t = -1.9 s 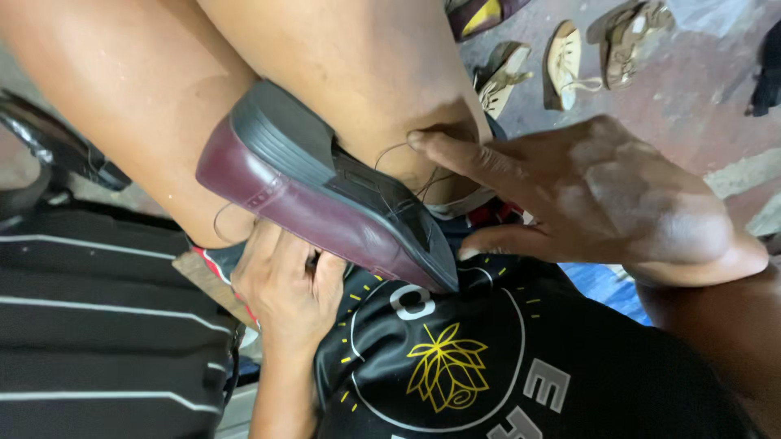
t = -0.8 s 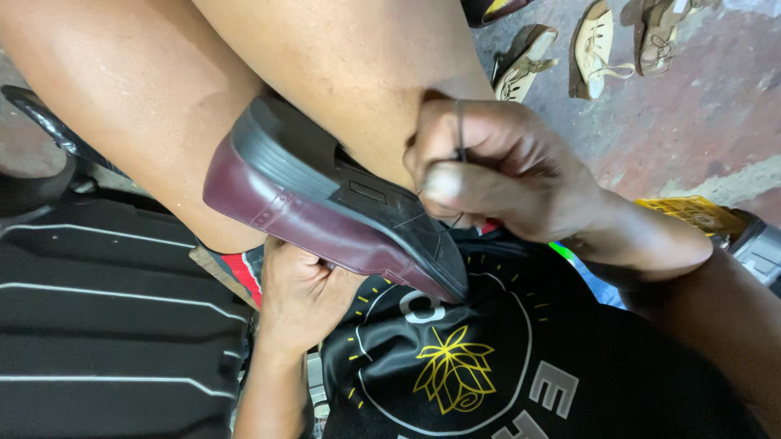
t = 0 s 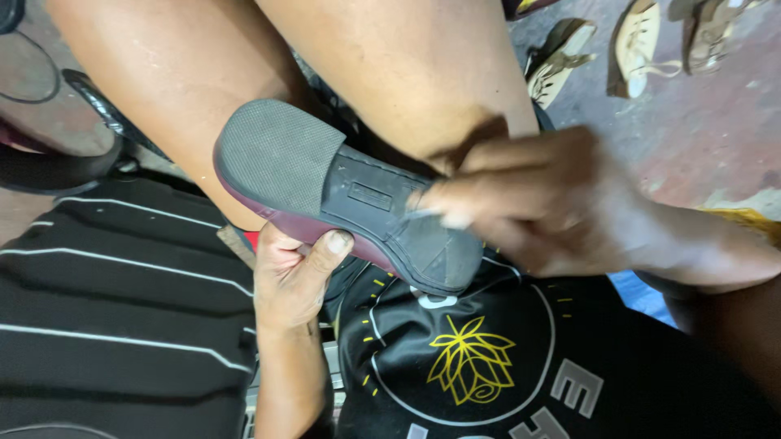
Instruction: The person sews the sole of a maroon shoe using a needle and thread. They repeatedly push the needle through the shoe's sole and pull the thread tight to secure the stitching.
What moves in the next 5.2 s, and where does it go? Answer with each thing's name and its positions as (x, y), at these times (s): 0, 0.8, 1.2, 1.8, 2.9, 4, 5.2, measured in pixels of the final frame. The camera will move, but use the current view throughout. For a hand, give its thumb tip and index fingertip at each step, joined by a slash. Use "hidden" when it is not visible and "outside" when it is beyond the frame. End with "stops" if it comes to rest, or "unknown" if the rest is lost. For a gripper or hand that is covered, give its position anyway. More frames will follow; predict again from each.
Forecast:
maroon leather shoe with black sole: (348, 198) (344, 197) (341, 196) (336, 188) (335, 197) (333, 190) (323, 168)
stitching awl with brass-colored handle: hidden (396, 218) (395, 216) (454, 178) (407, 208) (392, 202) hidden
dark sewing thread: hidden hidden hidden hidden (240, 220) hidden (442, 184)
left hand: (341, 241)/(341, 220) (359, 235)/(359, 221) (390, 257)/(362, 225) (298, 248)/(289, 244) (290, 229)/(308, 227) (354, 226)/(346, 238) (413, 211)/(399, 201)
right hand: (451, 208)/(434, 209) (456, 232)/(411, 210) (474, 227)/(415, 207) (487, 189)/(471, 160) (428, 208)/(418, 197) (439, 217)/(426, 199) (468, 206)/(502, 169)

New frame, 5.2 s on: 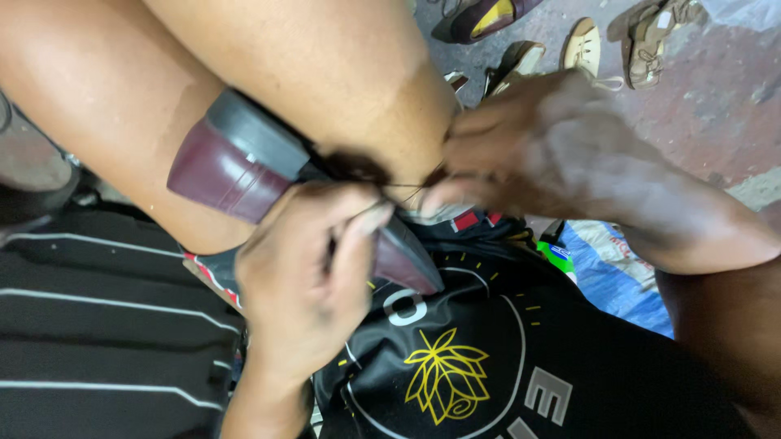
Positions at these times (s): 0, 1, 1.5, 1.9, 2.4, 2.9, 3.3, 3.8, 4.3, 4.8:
maroon leather shoe with black sole: (283, 173) (601, 125) (589, 146) (262, 185) (293, 210) (285, 211) (273, 203) (291, 204) (291, 209) (291, 201)
stitching awl with brass-colored handle: hidden (673, 192) (522, 219) (389, 242) (395, 212) (388, 207) (378, 205) (414, 204) (400, 202) (370, 175)
dark sewing thread: (403, 185) hidden hidden (390, 113) (367, 105) (358, 111) (369, 106) (345, 108) (406, 97) (389, 91)
left hand: (374, 212)/(360, 202) (688, 275)/(681, 134) (675, 282)/(677, 163) (376, 255)/(312, 177) (322, 241)/(309, 248) (278, 287)/(267, 317) (131, 294)/(145, 339) (314, 229)/(299, 234) (302, 225)/(283, 246) (334, 231)/(319, 229)
right hand: (430, 206)/(461, 170) (554, 219)/(549, 194) (505, 202)/(491, 169) (408, 221)/(375, 175) (353, 282)/(331, 171) (348, 274)/(323, 173) (338, 263)/(312, 175) (415, 269)/(383, 121) (402, 220)/(414, 199) (340, 197)/(363, 212)

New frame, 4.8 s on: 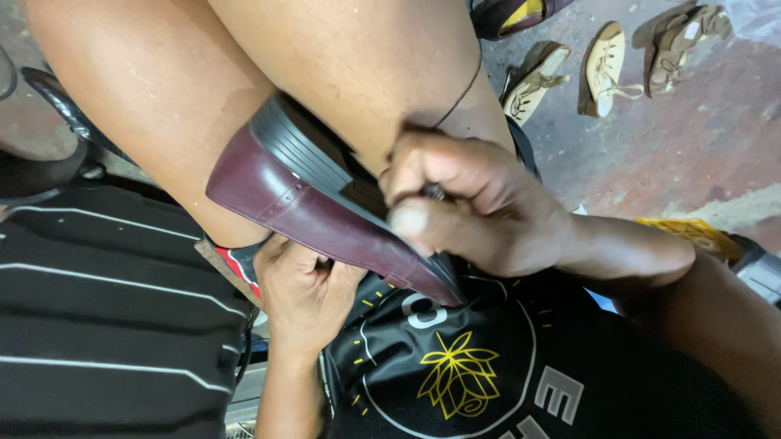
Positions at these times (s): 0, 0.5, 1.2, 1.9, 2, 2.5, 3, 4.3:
maroon leather shoe with black sole: (330, 205) (328, 205) (328, 225) (327, 216) (326, 215) (316, 212) (324, 212) (324, 217)
stitching awl with brass-colored handle: (432, 193) (428, 192) (372, 267) (379, 231) (372, 234) (370, 230) (386, 220) (375, 233)
dark sewing thread: (454, 107) (463, 112) (495, 148) (495, 148) (495, 148) (495, 148) (253, 254) (479, 135)
left hand: (370, 238)/(356, 234) (350, 255)/(327, 250) (320, 265)/(320, 236) (359, 258)/(334, 236) (363, 255)/(333, 234) (348, 263)/(320, 249) (333, 258)/(317, 256) (326, 252)/(327, 255)
right hand: (401, 213)/(419, 228) (393, 205)/(409, 218) (426, 261)/(390, 253) (431, 230)/(392, 219) (430, 228)/(392, 223) (396, 224)/(388, 217) (401, 219)/(393, 217) (408, 244)/(390, 220)

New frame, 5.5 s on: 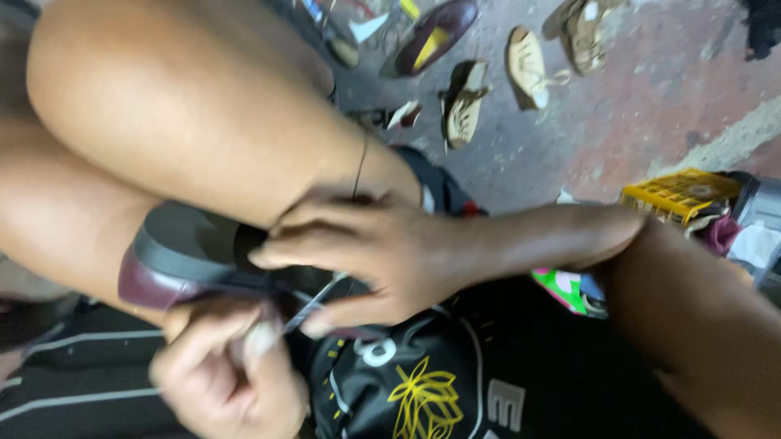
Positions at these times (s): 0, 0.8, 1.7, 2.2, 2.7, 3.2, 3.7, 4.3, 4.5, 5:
maroon leather shoe with black sole: (238, 268) (257, 266) (234, 255) (253, 271) (246, 275) (256, 273) (247, 273) (235, 271) (251, 271) (250, 268)
stitching awl with brass-colored handle: (323, 294) hidden (357, 250) (363, 242) (367, 236) (346, 233) (334, 257) (328, 253) (345, 262) (326, 260)
dark sewing thread: (361, 165) (363, 167) (363, 171) (312, 194) (326, 196) (269, 221) (326, 189) (346, 175) (331, 187) (343, 193)
left hand: (260, 320)/(235, 311) (247, 299)/(194, 264) (315, 295)/(258, 251) (338, 302)/(235, 241) (333, 284)/(223, 219) (230, 307)/(209, 303) (265, 295)/(264, 300) (186, 347)/(174, 367) (275, 298)/(253, 300) (261, 291)/(248, 341)
right hand: (310, 345)/(262, 265) (336, 294)/(314, 252) (334, 299)/(323, 280) (384, 109)/(388, 109) (393, 200)/(373, 179) (341, 265)/(292, 217) (310, 320)/(269, 229) (305, 310)/(272, 224) (328, 319)/(298, 198) (331, 302)/(333, 249)

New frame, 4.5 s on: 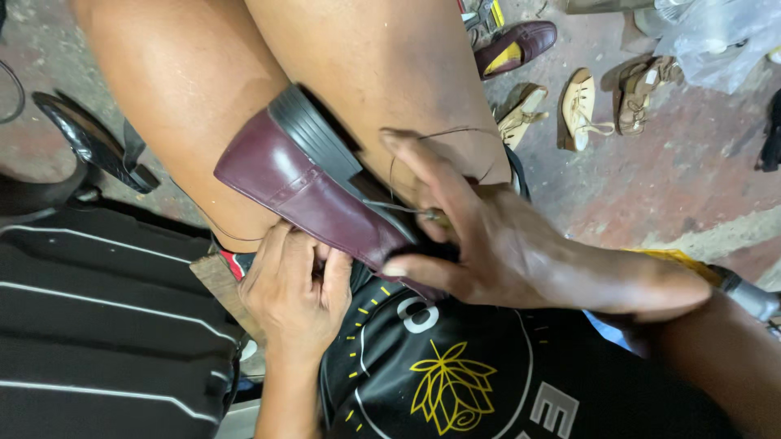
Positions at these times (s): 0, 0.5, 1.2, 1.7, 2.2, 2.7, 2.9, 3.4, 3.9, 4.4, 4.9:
maroon leather shoe with black sole: (327, 198) (326, 194) (334, 213) (333, 202) (333, 210) (331, 209) (326, 205) stops
stitching awl with brass-colored handle: (432, 215) (413, 207) (440, 172) (400, 200) (367, 222) (374, 219) (369, 218) (379, 214) (421, 196) (374, 209) (371, 213)
dark sewing thread: (439, 133) (456, 142) (464, 161) (472, 179) (390, 148) (390, 148) (390, 148) (390, 148) (383, 154) (376, 148) (379, 149)
left hand: (338, 234)/(318, 229) (331, 221)/(307, 269) (356, 242)/(344, 234) (344, 229)/(333, 212) (329, 246)/(322, 218) (350, 247)/(327, 227) (356, 242)/(327, 228) (279, 251)/(267, 252) (330, 249)/(315, 239) (297, 232)/(313, 229) (333, 231)/(339, 239)
right hand: (397, 268)/(399, 134) (408, 251)/(421, 198) (414, 181)/(437, 196) (477, 156)/(447, 170) (421, 221)/(392, 212) (428, 216)/(392, 206) (417, 211)/(381, 206) (396, 214)/(393, 203) (389, 204)/(389, 198) (397, 206)/(385, 200) (395, 225)/(377, 200)

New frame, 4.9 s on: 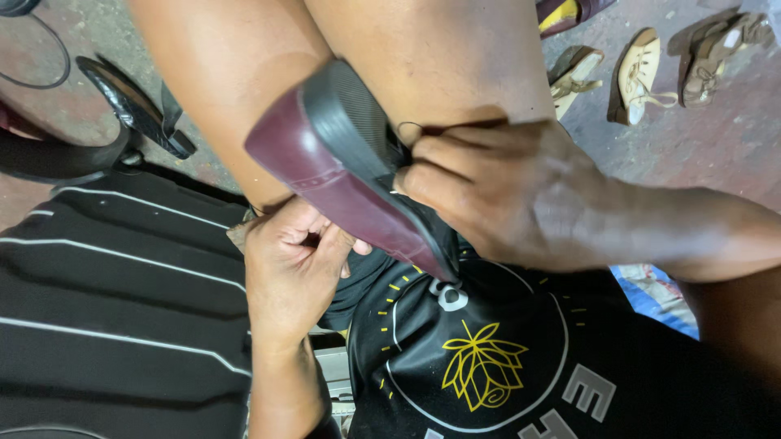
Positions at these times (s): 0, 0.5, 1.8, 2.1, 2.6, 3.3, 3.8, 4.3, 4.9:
maroon leather shoe with black sole: (351, 177) (347, 169) (358, 172) (357, 148) (350, 158) (373, 159) (372, 161) (367, 158) (342, 149)
stitching awl with brass-colored handle: (395, 191) hidden (463, 206) (477, 221) (411, 213) hidden hidden (481, 184) (445, 183)
dark sewing thread: (409, 124) (406, 124) (386, 234) (288, 200) (343, 229) (415, 172) (468, 73) (460, 69) (451, 72)
left hand: (355, 208)/(360, 217) (349, 214)/(344, 213) (321, 226)/(287, 184) (420, 231)/(403, 168) (331, 198)/(310, 170) (433, 215)/(366, 127) (436, 214)/(360, 122) (334, 205)/(290, 190) (359, 205)/(348, 222)
right hand: (419, 205)/(402, 178) (434, 198)/(489, 162) (457, 228)/(451, 220) (473, 259)/(471, 258) (421, 209)/(419, 187) (445, 190)/(435, 160) (506, 138)/(488, 95) (470, 195)/(435, 128) (386, 232)/(398, 115)

